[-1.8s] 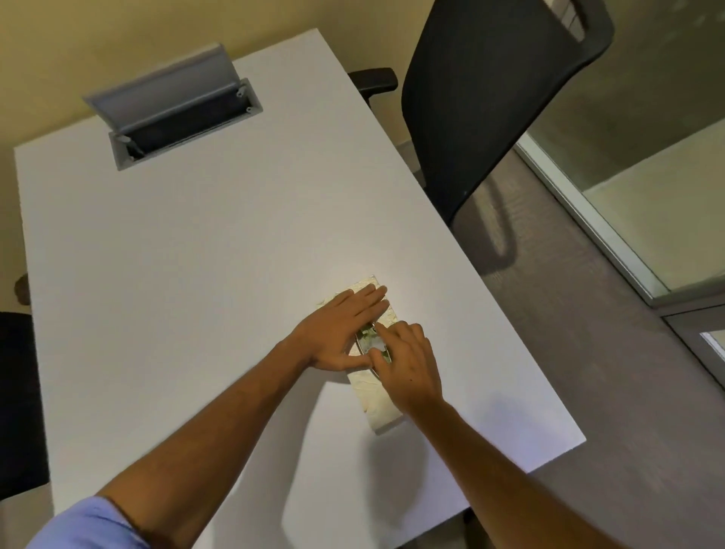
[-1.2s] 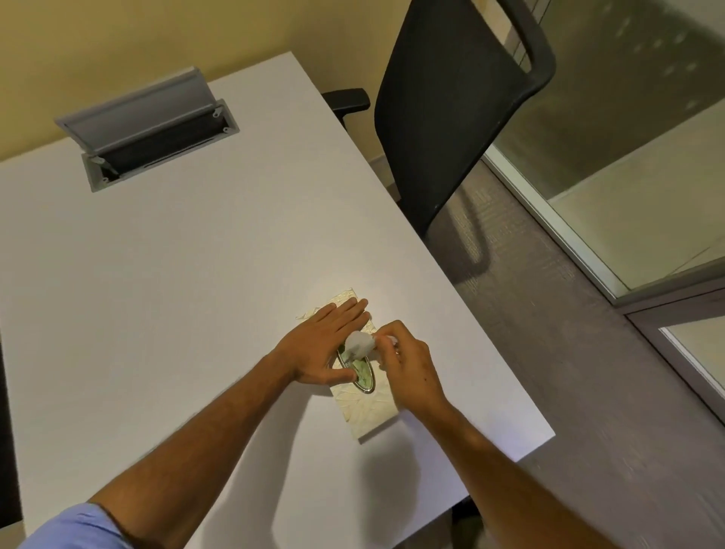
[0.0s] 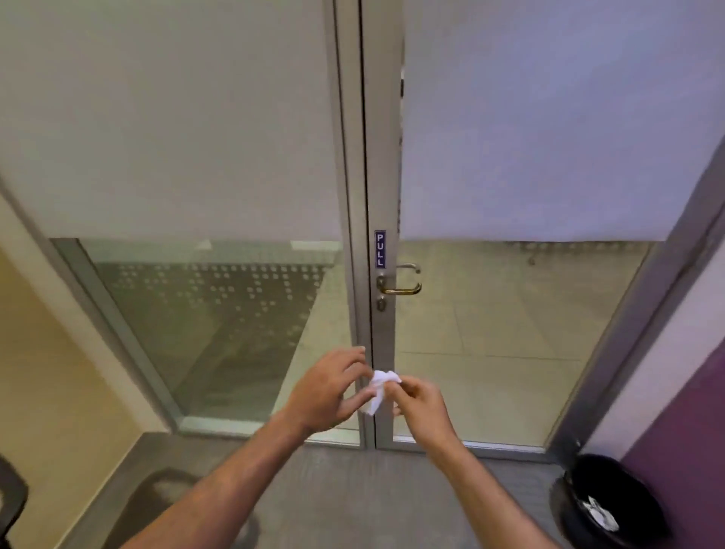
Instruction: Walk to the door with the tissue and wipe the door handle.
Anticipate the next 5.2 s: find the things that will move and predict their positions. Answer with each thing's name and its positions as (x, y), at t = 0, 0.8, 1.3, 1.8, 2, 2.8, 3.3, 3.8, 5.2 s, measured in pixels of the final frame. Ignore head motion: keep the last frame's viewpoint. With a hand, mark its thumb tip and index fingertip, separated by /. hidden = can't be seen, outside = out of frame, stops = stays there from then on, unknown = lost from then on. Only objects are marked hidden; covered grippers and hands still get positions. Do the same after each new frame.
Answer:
white tissue: (381, 388) (433, 288) (420, 276) (416, 282) (418, 286) (382, 281) (394, 290) hidden (382, 285)
left hand: (373, 390)/(364, 379) (404, 234)/(418, 218) (405, 220)/(426, 207) stops
right hand: (386, 387)/(376, 392) (438, 287)/(437, 286) (423, 274)/(422, 278) (414, 290)/(409, 284) (420, 288)/(421, 284) (388, 299)/(388, 284) (415, 298)/(407, 288) (389, 298)/(384, 290) (392, 298)/(386, 288)

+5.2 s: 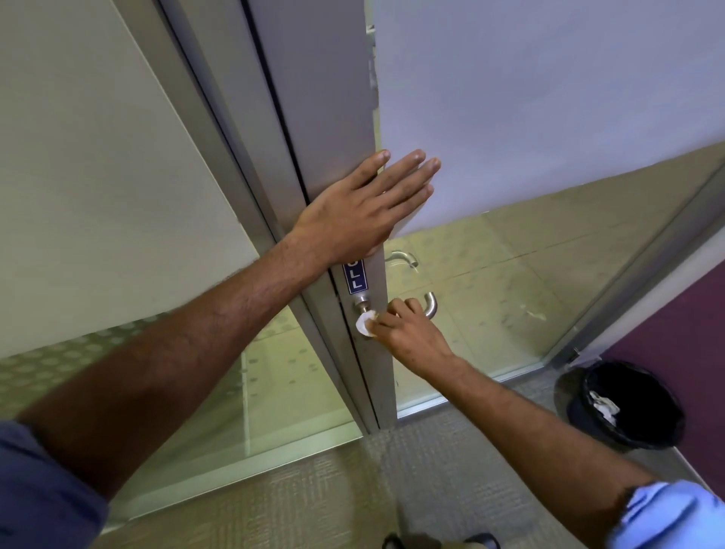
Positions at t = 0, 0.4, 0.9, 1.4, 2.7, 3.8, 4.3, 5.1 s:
white tissue: (366, 324) (429, 301) (430, 298) (365, 327) hidden hidden (434, 300) (359, 329)
right hand: (391, 341)/(376, 327) (440, 311)/(435, 302) (436, 299)/(424, 302) (366, 333)/(359, 323) (380, 343)/(368, 329) (414, 346)/(402, 337) (434, 296)/(424, 292) (360, 333)/(354, 323)

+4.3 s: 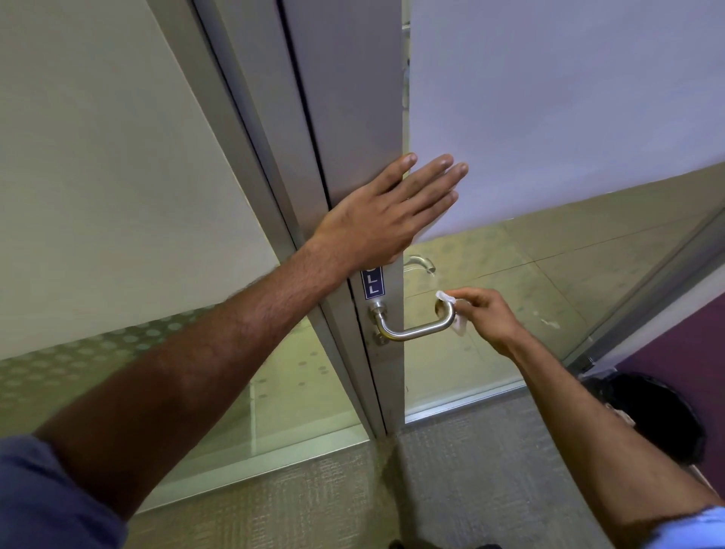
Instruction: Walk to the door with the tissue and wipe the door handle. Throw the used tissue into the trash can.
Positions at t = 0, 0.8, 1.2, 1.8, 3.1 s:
white tissue: (451, 308) (374, 335) (394, 349) (489, 295) (665, 419)
left hand: (410, 217)/(458, 178) (413, 215)/(457, 178) (412, 215)/(457, 179) (424, 235)/(461, 188) (635, 407)/(639, 386)
right hand: (451, 303)/(440, 299) (374, 339)/(369, 329) (394, 349)/(391, 337) (497, 297)/(488, 280) (674, 422)/(668, 415)

